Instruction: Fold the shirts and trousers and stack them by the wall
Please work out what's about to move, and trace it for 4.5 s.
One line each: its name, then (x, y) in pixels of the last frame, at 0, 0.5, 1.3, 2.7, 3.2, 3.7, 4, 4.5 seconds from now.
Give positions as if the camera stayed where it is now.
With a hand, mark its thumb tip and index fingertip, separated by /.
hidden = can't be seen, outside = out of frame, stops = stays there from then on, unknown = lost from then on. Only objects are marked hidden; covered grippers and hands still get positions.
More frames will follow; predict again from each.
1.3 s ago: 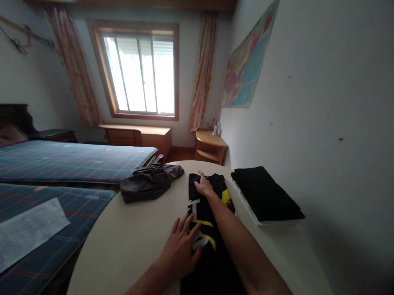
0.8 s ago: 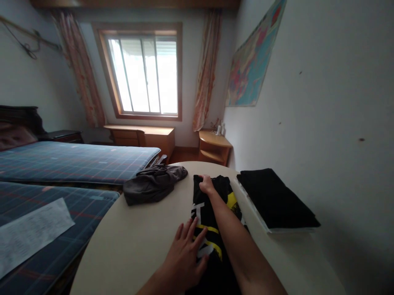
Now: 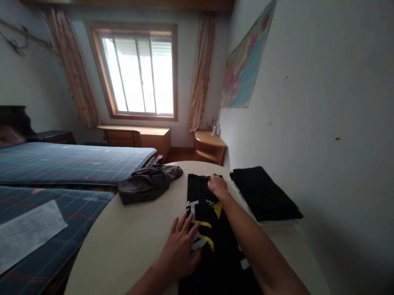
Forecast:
left hand: (197, 251)/(202, 224) (219, 225)/(222, 215) (217, 226)/(221, 219) (214, 229)/(218, 224) (213, 229)/(219, 223) (212, 224)/(217, 219) (204, 223)/(212, 217) (193, 220)/(197, 213)
right hand: (209, 181)/(209, 181) (215, 192)/(219, 191) (212, 189)/(214, 188) (211, 178)/(211, 177) (205, 176)/(209, 176) (206, 184)/(208, 182) (210, 200)/(206, 192) (204, 202)/(203, 192)

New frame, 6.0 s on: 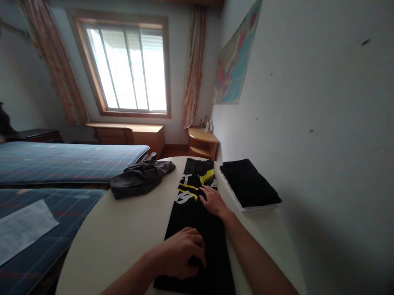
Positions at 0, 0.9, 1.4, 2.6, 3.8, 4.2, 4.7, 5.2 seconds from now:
black T-shirt with yellow and white print: (197, 213) (195, 214) (196, 217) stops
left hand: (198, 271)/(206, 271) (203, 287)/(202, 279) outside/(182, 279) (164, 286)/(172, 287) (177, 281)/(182, 279) (184, 282)/(185, 286) outside/(180, 289) (170, 280)/(178, 276)
right hand: (200, 195)/(199, 187) (194, 208)/(197, 197) outside/(188, 253) (187, 291)/(184, 289) (197, 288)/(196, 291) (195, 294)/(194, 294) (194, 291)/(189, 290) (197, 274)/(194, 279)

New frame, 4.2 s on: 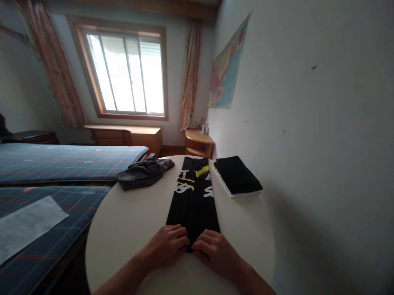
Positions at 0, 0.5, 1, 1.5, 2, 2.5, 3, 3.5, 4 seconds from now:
black T-shirt with yellow and white print: (194, 202) (194, 202) (194, 201) (196, 206) (196, 193) (197, 192) (194, 218) stops
left hand: (186, 244)/(187, 247) (180, 254)/(183, 249) (175, 244)/(181, 241) (176, 227)/(182, 223) (183, 191)/(181, 179) (186, 224)/(192, 215) (181, 256)/(184, 257) (192, 226)/(195, 215) (191, 222)/(199, 216)
right hand: (194, 250)/(193, 251) (193, 250)/(190, 250) (196, 240)/(193, 244) (206, 239)/(198, 239) (200, 188)/(197, 186) (201, 222)/(199, 214) (203, 267)/(200, 262) (207, 228)/(208, 224) (206, 226)/(207, 221)

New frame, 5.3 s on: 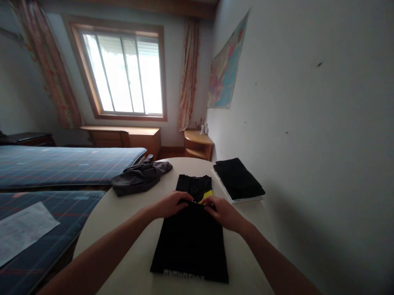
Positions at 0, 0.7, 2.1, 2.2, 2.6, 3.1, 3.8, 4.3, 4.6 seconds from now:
black T-shirt with yellow and white print: (192, 225) (194, 202) (195, 241) (194, 242) (195, 241) (195, 241) (195, 239) (194, 239) (192, 229)
left hand: (187, 205)/(194, 202) (191, 171)/(194, 168) (178, 205)/(179, 199) (179, 207)/(180, 201) (177, 206)/(177, 200) (174, 207)/(176, 197) (174, 199)/(175, 192) (189, 218)/(191, 204) (179, 201)/(180, 193)
right hand: (206, 208)/(201, 205) (204, 170)/(202, 169) outside outside (204, 200)/(206, 199) (212, 206)/(211, 200) (209, 197)/(207, 194) (195, 212)/(192, 204) (189, 220)/(189, 203)

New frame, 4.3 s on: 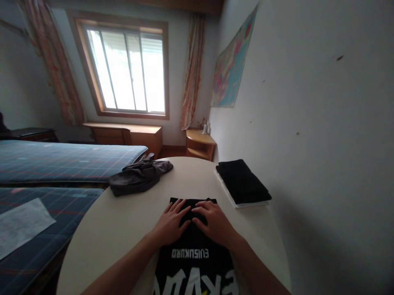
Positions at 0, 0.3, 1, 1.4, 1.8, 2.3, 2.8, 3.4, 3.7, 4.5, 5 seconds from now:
black T-shirt with yellow and white print: (194, 246) (191, 235) (192, 216) (194, 217) (193, 232) (194, 234) (193, 234) (193, 235) (194, 235) (192, 218) (191, 230)
left hand: (188, 222)/(191, 207) (179, 204)/(180, 195) (175, 215)/(180, 202) (181, 216)/(183, 204) (180, 208)/(179, 210) (177, 208)/(179, 197) (175, 204)/(175, 195) (172, 195)/(171, 187) (172, 196)/(172, 193) (177, 186)/(176, 185) (167, 239)/(167, 229)
right hand: (195, 217)/(192, 208) (189, 226)/(189, 206) (178, 251)/(177, 217) (194, 231)/(192, 209) (197, 241)/(195, 232) (198, 211)/(198, 199) (203, 196)/(203, 189) (208, 193)/(207, 190) (208, 192)/(206, 188) (216, 194)/(217, 190) (223, 245)/(224, 238)

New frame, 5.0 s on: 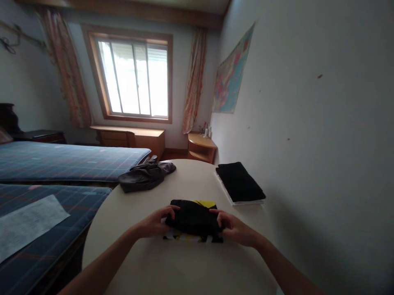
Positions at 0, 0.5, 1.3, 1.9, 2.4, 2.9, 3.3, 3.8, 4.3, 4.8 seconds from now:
left hand: (172, 228)/(172, 220) (169, 239)/(169, 234) (190, 221)/(191, 206) (176, 200)/(178, 199) (174, 197)/(176, 196) (174, 198)/(175, 195) (172, 197)/(172, 193) (173, 196)/(173, 193) (179, 209)/(186, 198) (182, 242)/(193, 228)
right hand: (220, 233)/(221, 228) (223, 245)/(219, 240) (205, 200)/(204, 203) (211, 199)/(211, 203) (211, 200)/(211, 207) (212, 201)/(212, 208) (215, 200)/(211, 205) (215, 199)/(211, 200) (213, 203)/(209, 200) (197, 227)/(198, 206)

